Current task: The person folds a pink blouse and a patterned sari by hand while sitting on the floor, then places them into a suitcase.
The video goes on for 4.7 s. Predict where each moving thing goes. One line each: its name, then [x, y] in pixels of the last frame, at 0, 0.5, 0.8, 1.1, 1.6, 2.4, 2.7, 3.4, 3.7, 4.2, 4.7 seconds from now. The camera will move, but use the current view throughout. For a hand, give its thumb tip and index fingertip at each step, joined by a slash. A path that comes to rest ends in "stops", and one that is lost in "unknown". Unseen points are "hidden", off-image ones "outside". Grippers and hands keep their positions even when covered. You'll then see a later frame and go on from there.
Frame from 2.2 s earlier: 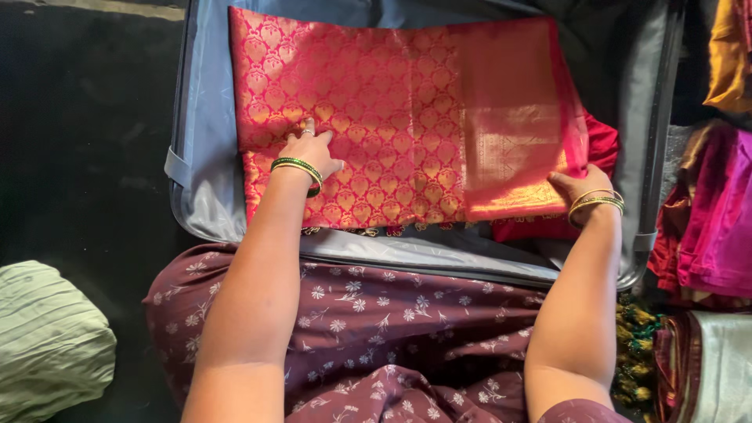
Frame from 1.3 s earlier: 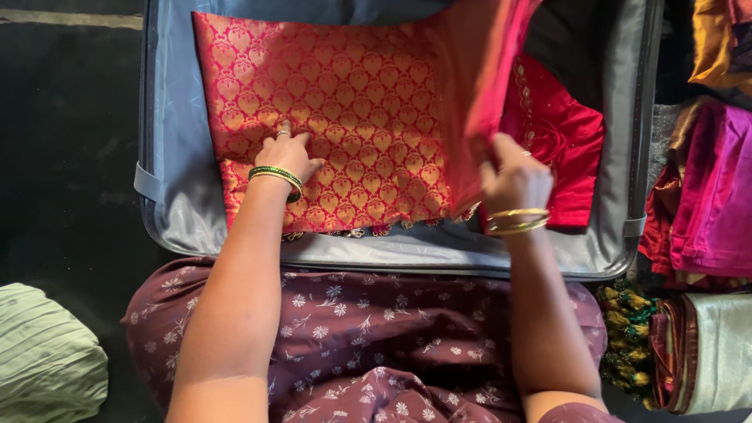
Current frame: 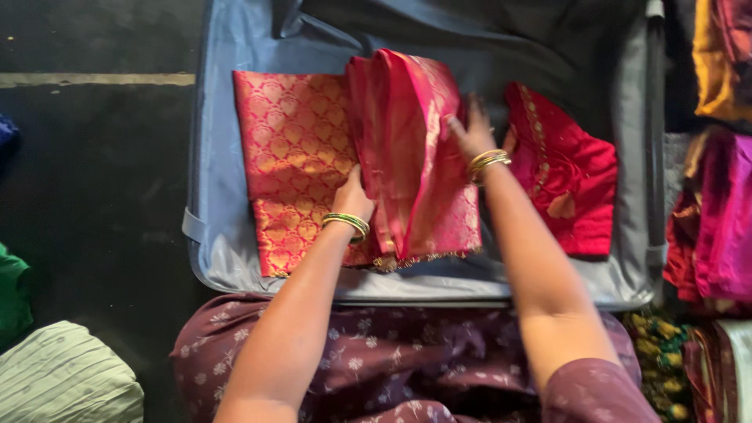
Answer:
red and gold patterned sari: [358, 165] [353, 159] [363, 158] [360, 155] [357, 150] [338, 158] [330, 158] [305, 156] stops
pink embroidered blouse: [564, 174] [564, 174] [564, 174] [552, 173] [545, 167] [436, 140] [411, 145] [393, 178] [390, 185] [392, 151] [403, 139]
left hand: [374, 200]/[358, 164] [382, 191]/[361, 142] [396, 205]/[393, 166] [399, 208]/[393, 169] [395, 210]/[393, 165] [397, 212]/[386, 201] [378, 209]/[378, 211] [389, 235]/[383, 239] [408, 216]/[396, 230] [379, 138]/[381, 126] [378, 157]/[360, 137]
right hand: [449, 119]/[476, 92] [365, 147]/[365, 119] [439, 132]/[430, 113] [565, 147]/[597, 115] [577, 153]/[578, 137] [485, 91]/[466, 73] [432, 121]/[437, 97] [422, 242]/[420, 231] [403, 244]/[400, 222] [468, 166]/[473, 137] [447, 188]/[463, 146]

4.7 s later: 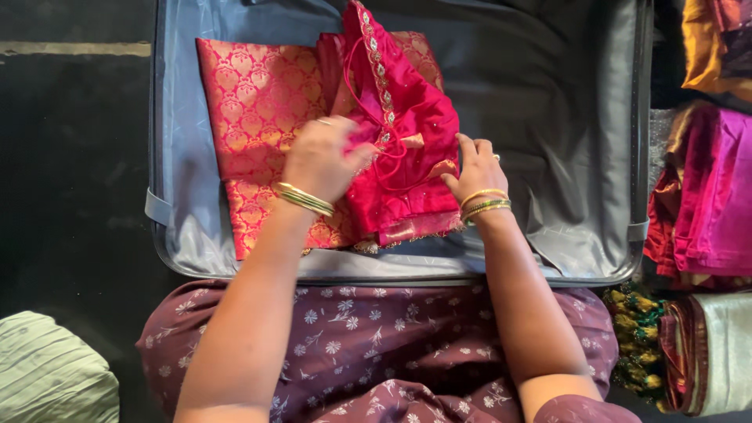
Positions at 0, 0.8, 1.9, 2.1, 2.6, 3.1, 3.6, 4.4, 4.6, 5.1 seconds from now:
red and gold patterned sari: [288, 129] [305, 146] [405, 119] [405, 122] [414, 125] [419, 129] [415, 136] [339, 164] [343, 174] [329, 157]
pink embroidered blouse: [399, 132] [404, 140] hidden hidden hidden hidden hidden [422, 169] [404, 162] [429, 145]
left hand: [373, 149]/[354, 129] [256, 159]/[214, 165] [456, 121]/[430, 88] [454, 121]/[434, 103] [463, 141]/[439, 100] [436, 156]/[420, 107] [436, 165]/[420, 115] [326, 158]/[321, 141] [327, 148]/[326, 127] [328, 127]/[322, 97]
right hand: [443, 180]/[460, 137] [427, 181]/[446, 135] [405, 188]/[400, 165] [414, 183]/[410, 168] [465, 141]/[464, 135] [454, 154]/[459, 140] [457, 159]/[472, 143] [337, 237]/[337, 204] [395, 136]/[411, 99] [394, 126]/[423, 71]

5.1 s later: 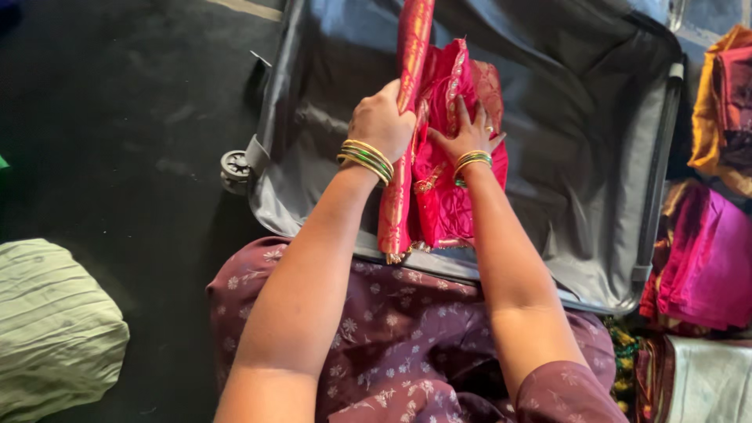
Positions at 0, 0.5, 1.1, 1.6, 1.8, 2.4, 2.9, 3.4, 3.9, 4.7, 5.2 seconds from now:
red and gold patterned sari: [409, 135] [457, 139] [457, 149] [458, 153] [451, 153] [453, 147] [497, 129] [460, 149] [463, 160] [589, 309] [578, 352]
pink embroidered blouse: [452, 159] [497, 178] hidden hidden hidden hidden hidden hidden hidden hidden hidden
left hand: [407, 110]/[406, 84] [485, 159]/[480, 129] [481, 186]/[499, 161] [460, 214]/[468, 170] [456, 215]/[463, 170] [459, 198]/[464, 159] [465, 154]/[500, 117] [433, 163]/[444, 144] [430, 146]/[448, 124] [477, 392]/[496, 323] [516, 401]/[508, 354]
right hand: [426, 134]/[461, 96] [455, 124]/[459, 117] [516, 137]/[489, 131] [490, 147]/[492, 153] [487, 148]/[497, 159] [479, 144]/[481, 139] [502, 156]/[501, 132] [458, 195]/[460, 171] [467, 188]/[466, 153] [654, 395]/[682, 347] [610, 401]/[613, 376]

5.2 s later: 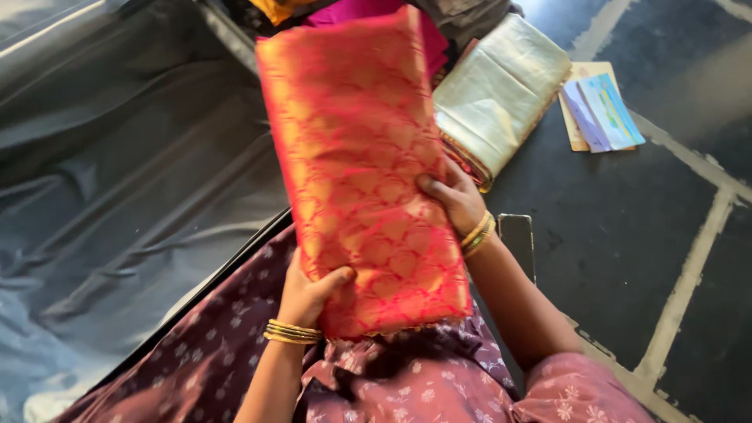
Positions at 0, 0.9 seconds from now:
red and gold patterned sari: [364, 176] [506, 95]
left hand: [350, 269]/[331, 236] [448, 157]/[441, 126]
right hand: [421, 180]/[414, 155] [531, 109]/[536, 110]

